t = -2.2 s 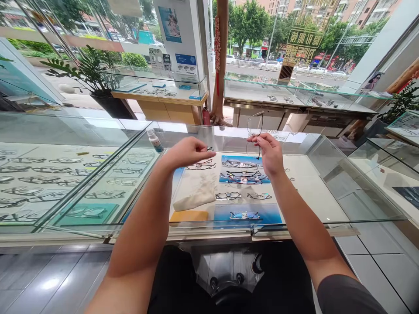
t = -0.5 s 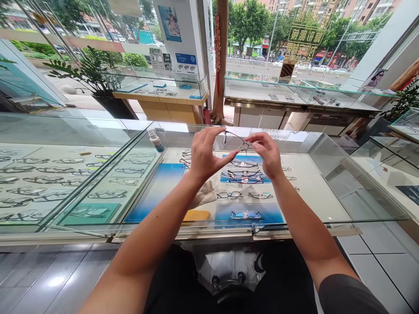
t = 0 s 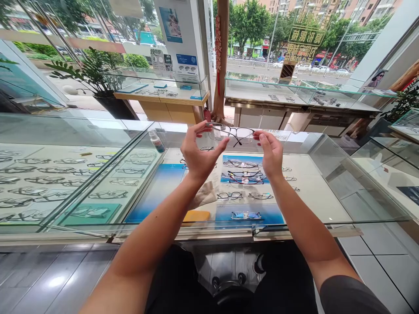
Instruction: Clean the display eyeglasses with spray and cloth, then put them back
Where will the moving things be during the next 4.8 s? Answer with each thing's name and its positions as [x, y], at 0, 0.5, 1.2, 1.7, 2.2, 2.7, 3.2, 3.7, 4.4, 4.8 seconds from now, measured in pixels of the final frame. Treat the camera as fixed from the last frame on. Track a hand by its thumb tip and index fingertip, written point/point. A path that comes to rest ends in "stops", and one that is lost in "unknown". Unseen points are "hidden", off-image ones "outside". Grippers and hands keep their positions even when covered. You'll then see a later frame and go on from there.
thin dark-rimmed eyeglasses: [234, 133] [235, 134] [238, 136] [241, 140] [240, 140] stops
left hand: [229, 139]/[207, 124] [230, 140]/[208, 126] [233, 143]/[216, 130] [236, 146]/[223, 137] [236, 146]/[224, 136] [237, 146]/[221, 137] [239, 147]/[218, 136] [237, 145]/[221, 137] [235, 144]/[219, 133] [235, 145]/[221, 134]
right hand: [260, 135]/[254, 134] [260, 133]/[252, 135] [262, 133]/[258, 136] [263, 133]/[262, 139] [262, 133]/[261, 138] stops

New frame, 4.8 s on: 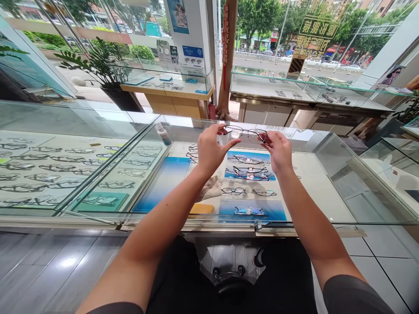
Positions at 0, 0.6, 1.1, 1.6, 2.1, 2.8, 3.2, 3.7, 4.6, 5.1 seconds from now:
thin dark-rimmed eyeglasses: [245, 134] [244, 135] [242, 136] [242, 132] [254, 137] [248, 157] stops
thin dark-rimmed eyeglasses: hidden hidden hidden hidden [222, 161] [222, 161] [222, 161] [222, 161] [218, 158] [253, 133]
left hand: [242, 140]/[228, 128] [242, 142]/[229, 126] [244, 144]/[236, 125] [246, 141]/[243, 145] [245, 138]/[244, 140] [246, 149]/[247, 150] [219, 144]/[231, 146] [201, 151]/[208, 155] [202, 159]/[202, 161] [234, 136]/[230, 138]
right hand: [267, 130]/[266, 135] [271, 128]/[266, 134] [252, 143]/[252, 145] [245, 148]/[243, 147] [285, 137]/[285, 132] [280, 138]/[279, 135] [278, 138]/[278, 136] [278, 139]/[277, 137] [277, 138]/[276, 137] [273, 138]/[272, 137]

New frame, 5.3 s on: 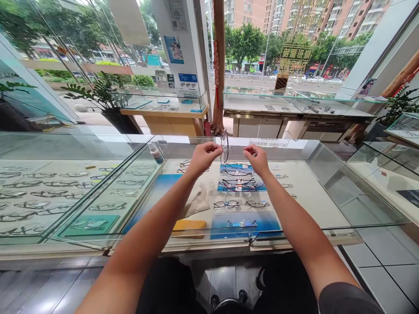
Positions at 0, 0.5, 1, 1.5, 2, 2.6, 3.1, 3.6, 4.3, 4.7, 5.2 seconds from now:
left hand: [225, 151]/[221, 152] [229, 159]/[226, 160] [218, 153]/[221, 158] [221, 162]/[222, 155] [223, 162]/[222, 158] [224, 161]/[223, 160] [226, 161]/[222, 160] [225, 162]/[223, 158] [231, 159]/[227, 161] [227, 155]/[224, 158] [227, 155]/[225, 158]
right hand: [245, 152]/[244, 152] [228, 160]/[232, 163] [234, 156]/[238, 158] [234, 156]/[237, 159] [233, 157]/[237, 160] [232, 158]/[235, 162] [231, 159]/[235, 162] [230, 159]/[234, 162] [229, 160]/[233, 163] [234, 157]/[237, 160] [247, 150]/[249, 140]

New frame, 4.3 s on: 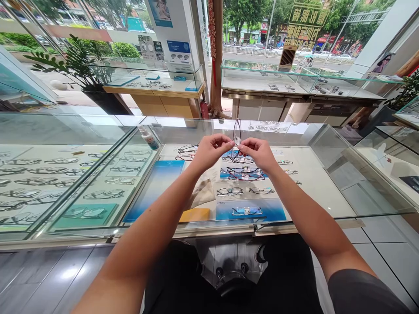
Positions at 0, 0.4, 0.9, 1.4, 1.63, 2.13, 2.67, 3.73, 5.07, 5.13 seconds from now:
thin dark-rimmed eyeglasses: [236, 140] [234, 139] [232, 138] [223, 135] [212, 133] [240, 136] [248, 134] [252, 131] [236, 140] [236, 140]
small spray bottle: [149, 137] [149, 137] [149, 137] [149, 137] [149, 137] [149, 137] [149, 137] [155, 122] [220, 141] [220, 141]
left hand: [237, 144]/[232, 147] [232, 140]/[229, 144] [233, 140]/[230, 144] [227, 133]/[224, 137] [216, 124]/[213, 129] [237, 143]/[234, 146] [187, 128]/[187, 113] [167, 117]/[163, 122] [224, 131]/[226, 144] [224, 130]/[226, 144]
right hand: [236, 146]/[239, 149] [241, 142]/[244, 146] [255, 134]/[258, 122] [241, 146]/[239, 142] [240, 146]/[239, 145] [230, 151]/[230, 146] [238, 147]/[235, 142] [243, 142]/[239, 139] [235, 146]/[229, 153] [235, 146]/[230, 152]

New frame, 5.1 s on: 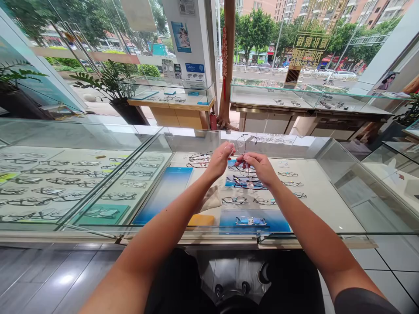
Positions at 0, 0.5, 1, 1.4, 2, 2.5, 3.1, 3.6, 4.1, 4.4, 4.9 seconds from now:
thin dark-rimmed eyeglasses: [244, 150] [252, 146] [252, 144] [253, 144] [253, 144] [255, 144] [255, 144] [259, 144] [260, 142] stops
small spray bottle: [228, 151] [232, 153] [233, 156] [234, 156] [235, 157] [189, 133] [172, 142] [174, 143] [177, 146] stops
beige cleaning cloth: [211, 199] [211, 199] [211, 199] [211, 199] [211, 199] [211, 199] [211, 199] [211, 199] [219, 192] [246, 157] [248, 168]
left hand: [233, 142]/[234, 154] [238, 147]/[236, 158] [244, 152]/[237, 161] [244, 152]/[237, 161] [245, 153]/[237, 162] [199, 129]/[198, 135] [184, 144]/[180, 138] [192, 138]/[190, 136] [217, 194]/[206, 194] [236, 165]/[231, 162] [240, 170]/[241, 169]
right hand: [243, 155]/[237, 161] [252, 147]/[244, 152] [252, 147]/[245, 152] [252, 147]/[244, 151] [252, 147]/[245, 151] [254, 145]/[247, 149] [256, 144]/[248, 148] [258, 142]/[252, 146] [259, 140]/[251, 145] stops

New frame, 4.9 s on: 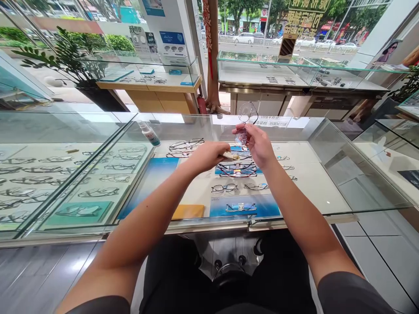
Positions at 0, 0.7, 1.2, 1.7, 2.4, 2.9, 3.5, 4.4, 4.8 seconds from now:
thin dark-rimmed eyeglasses: [245, 123] [244, 123] [245, 124] [246, 124] [237, 128] [225, 136] [227, 134] [220, 139] [221, 139]
beige cleaning cloth: [229, 156] [227, 158] [232, 159] [207, 137] [192, 132] [196, 132] [205, 129] [202, 136] [198, 134]
left hand: [227, 158]/[228, 156] [223, 160]/[226, 161] [229, 160]/[227, 164] [216, 140]/[212, 140] [212, 124]/[213, 125] [221, 125]/[211, 123] [226, 126]/[224, 133] [223, 127]/[223, 140] [226, 131]/[223, 137]
right hand: [244, 121]/[236, 128] [243, 122]/[235, 129] [243, 123]/[235, 129] [244, 123]/[237, 129] [236, 129]/[230, 136] [227, 138]/[223, 144] [228, 138]/[223, 144] [221, 145]/[218, 153] [221, 144]/[220, 153]

